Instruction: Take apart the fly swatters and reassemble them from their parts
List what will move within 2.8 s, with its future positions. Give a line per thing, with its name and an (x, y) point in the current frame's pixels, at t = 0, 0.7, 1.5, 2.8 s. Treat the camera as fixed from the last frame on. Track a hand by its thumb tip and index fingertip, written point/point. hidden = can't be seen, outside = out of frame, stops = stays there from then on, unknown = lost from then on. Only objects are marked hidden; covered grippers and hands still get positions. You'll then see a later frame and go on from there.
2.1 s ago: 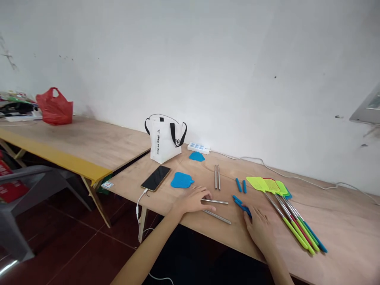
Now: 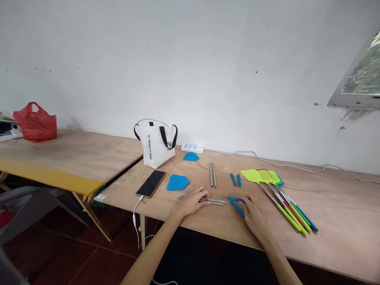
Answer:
blue handle grip: (236, 199) (235, 200) (228, 204) (223, 200)
right hand: (241, 203)/(236, 200) (240, 203)/(237, 203) (233, 208)/(228, 204) (240, 204)/(241, 202)

